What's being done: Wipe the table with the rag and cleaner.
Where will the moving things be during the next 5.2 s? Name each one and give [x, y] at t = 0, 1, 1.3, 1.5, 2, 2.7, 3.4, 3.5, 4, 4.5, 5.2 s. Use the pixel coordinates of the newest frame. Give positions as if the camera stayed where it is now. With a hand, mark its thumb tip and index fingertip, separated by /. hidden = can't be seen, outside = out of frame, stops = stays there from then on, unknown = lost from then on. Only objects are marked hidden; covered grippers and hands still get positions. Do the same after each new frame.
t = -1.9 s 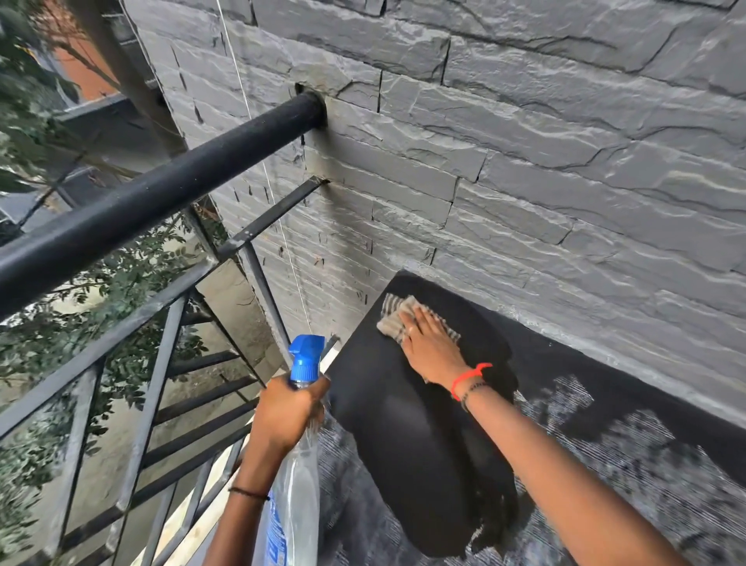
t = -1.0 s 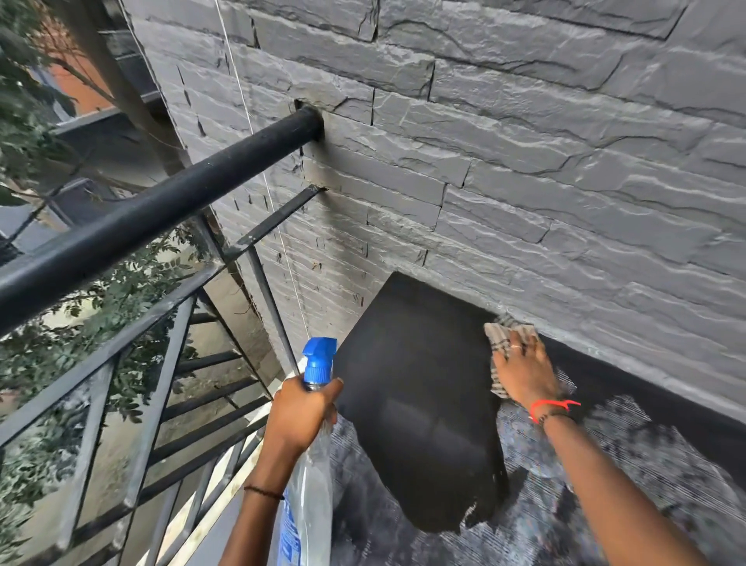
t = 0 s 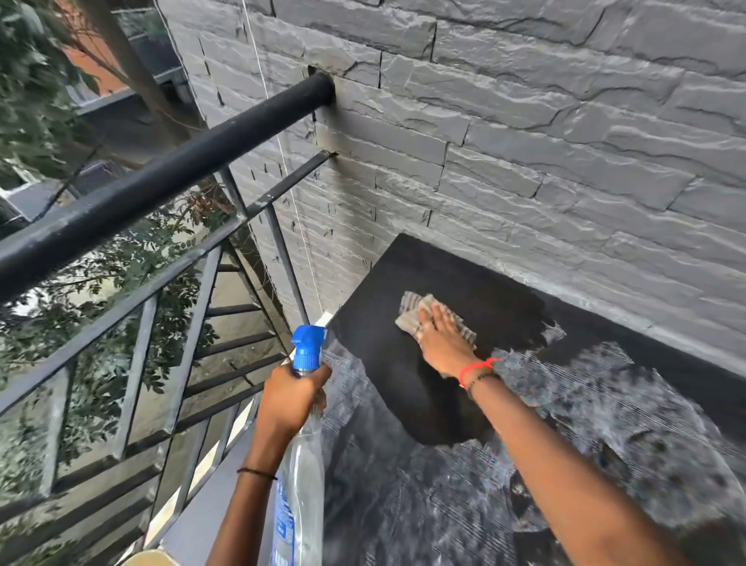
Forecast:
clear spray bottle with blue nozzle: [302, 450] outside outside outside outside outside outside outside outside outside outside
striped beige rag: [431, 320] [332, 376] [403, 404] [406, 403] [405, 405] [405, 409] [361, 560] [360, 514] outside [237, 515] [260, 435]
left hand: [328, 371]/[321, 387] [271, 464]/[265, 489] [278, 508]/[269, 531] [279, 557]/outside outside outside outside outside outside outside [124, 552]/outside
right hand: [430, 334]/[426, 303] [336, 392]/[317, 360] [402, 422]/[392, 384] [404, 421]/[395, 383] [406, 421]/[394, 384] [406, 426]/[394, 388] outside/[348, 554] [362, 542]/[339, 497] outside [246, 535]/[206, 500] [265, 455]/[230, 422]

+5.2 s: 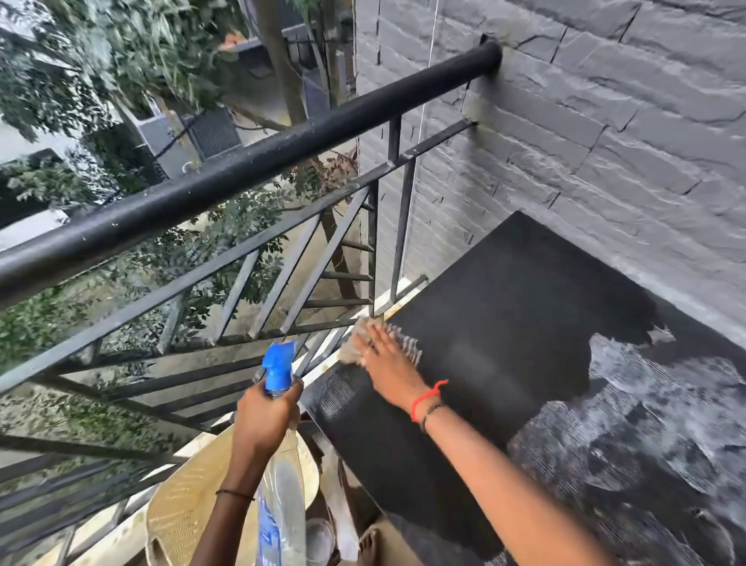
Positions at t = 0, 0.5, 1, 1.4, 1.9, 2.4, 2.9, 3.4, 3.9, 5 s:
clear spray bottle with blue nozzle: [282, 464] [281, 463] [284, 458] [288, 471] [285, 479] [312, 499] outside outside outside outside
striped beige rag: [379, 343] [436, 319] [374, 432] [351, 384] [364, 386] [427, 526] outside outside outside outside
left hand: [300, 381]/[293, 400] [300, 378]/[292, 398] [305, 372]/[297, 391] [311, 381]/[303, 400] [307, 384]/[302, 404] [339, 403]/[332, 424] [425, 481]/[416, 495] outside outside [652, 558]/[606, 547]
right hand: [380, 360]/[358, 327] [432, 325]/[427, 296] [384, 475]/[353, 427] [348, 396]/[323, 363] [362, 397]/[340, 365] outside/[402, 534] outside outside outside outside

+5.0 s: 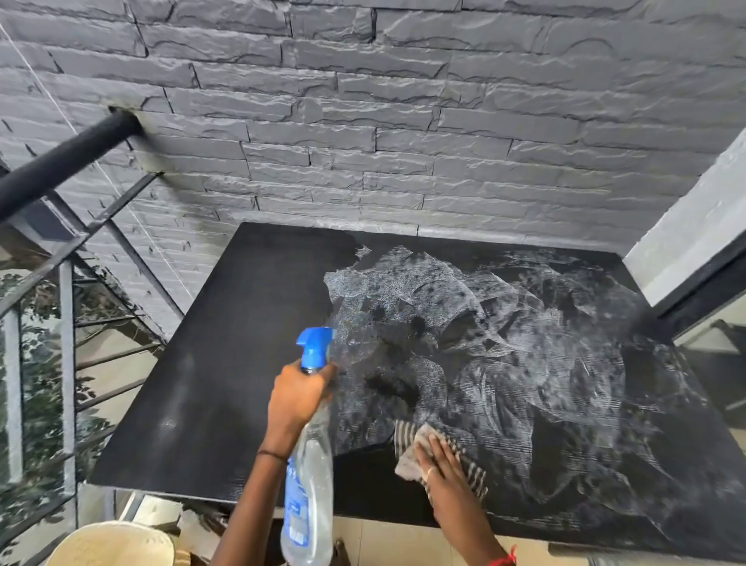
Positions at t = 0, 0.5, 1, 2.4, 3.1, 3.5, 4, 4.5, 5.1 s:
clear spray bottle with blue nozzle: [310, 447] [231, 464] [221, 425] [241, 351] [252, 338] [265, 329] [268, 322] [320, 307] [351, 280]
striped beige rag: [436, 459] [329, 449] [413, 377] [352, 379] [341, 326] [409, 326] [331, 311] [415, 328] [416, 330]
left hand: [333, 364]/[325, 381] [242, 378]/[241, 396] [233, 350]/[231, 366] [258, 292]/[255, 306] [266, 281]/[264, 293] [277, 275]/[274, 286] [279, 266]/[276, 279] [336, 254]/[334, 264] [368, 232]/[364, 240]
right hand: [429, 508]/[413, 443] [331, 482]/[306, 453] [410, 394]/[398, 359] [347, 428]/[328, 382] [339, 335]/[326, 318] [412, 342]/[395, 315] [338, 320]/[314, 298] [411, 361]/[400, 310] [415, 369]/[403, 310]

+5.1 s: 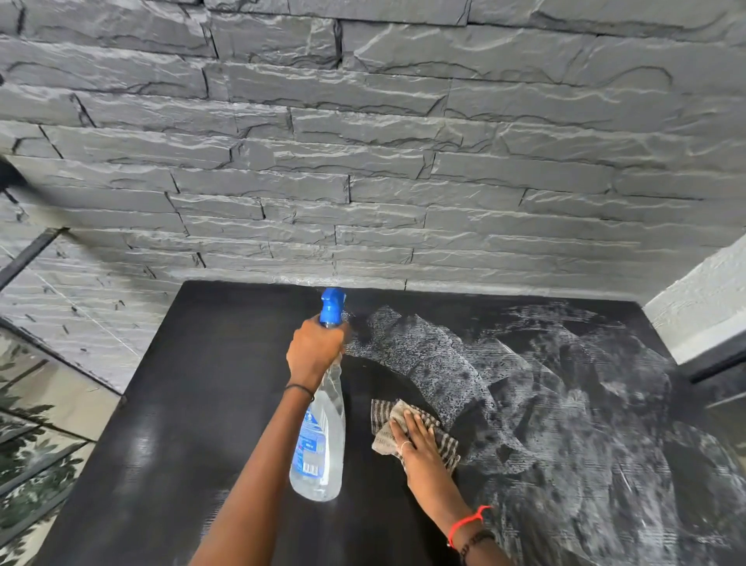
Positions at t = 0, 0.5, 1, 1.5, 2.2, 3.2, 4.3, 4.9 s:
clear spray bottle with blue nozzle: [324, 397] [372, 417] [345, 472] [273, 470] [269, 441] [249, 419] [198, 436] [196, 442]
striped beige rag: [411, 433] [419, 436] [413, 434] [447, 365] [435, 378] [419, 329] [331, 318] [416, 317]
left hand: [344, 324]/[339, 334] [416, 347]/[401, 359] [384, 383]/[369, 401] [291, 378]/[286, 402] [277, 358]/[272, 379] [262, 341]/[255, 362] [211, 357]/[204, 378] [208, 362]/[203, 382]
right hand: [412, 482]/[394, 411] [410, 486]/[390, 419] [415, 448]/[398, 411] [445, 370]/[434, 341] [443, 399]/[420, 368] [417, 338]/[405, 315] [330, 324]/[316, 302] [408, 317]/[403, 304]

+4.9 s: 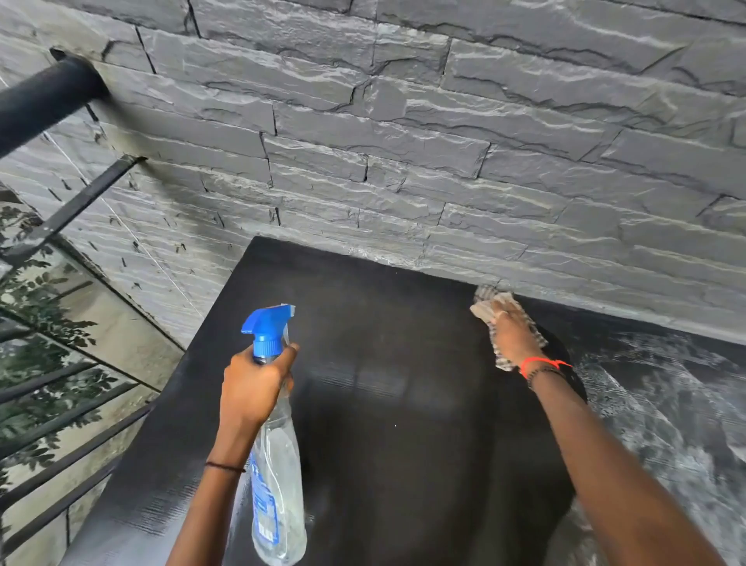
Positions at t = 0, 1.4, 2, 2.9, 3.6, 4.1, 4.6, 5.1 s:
clear spray bottle with blue nozzle: [275, 436] [411, 455] [485, 463] [598, 558] outside outside outside outside
striped beige rag: [506, 323] [452, 347] [518, 310] [637, 356] [633, 355] [594, 418] [654, 451] [622, 561]
left hand: [295, 344]/[286, 366] [427, 361]/[419, 386] [496, 372]/[490, 394] [622, 464]/[616, 486] outside outside [597, 558]/outside outside
right hand: [497, 321]/[491, 305] [459, 356]/[436, 330] [516, 316]/[501, 290] [638, 356]/[619, 328] [643, 363]/[617, 328] [611, 436]/[572, 396] [664, 471]/[632, 426] outside/[600, 541]

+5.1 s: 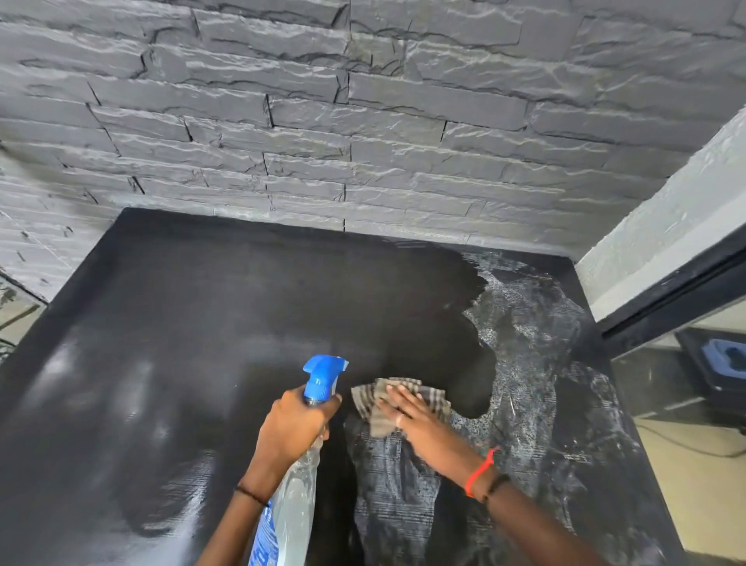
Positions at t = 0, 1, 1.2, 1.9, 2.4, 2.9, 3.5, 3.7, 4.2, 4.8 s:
clear spray bottle with blue nozzle: [296, 478] outside outside outside outside outside outside outside outside outside
striped beige rag: [400, 404] [456, 371] [457, 375] [370, 444] [451, 482] outside outside outside outside outside
left hand: [335, 395]/[323, 416] outside outside outside outside outside outside outside [468, 553]/outside [506, 565]/outside
right hand: [422, 423]/[380, 390] [459, 379]/[439, 348] [461, 379]/[441, 348] [386, 458]/[348, 423] [463, 503]/[430, 461] outside outside outside outside outside

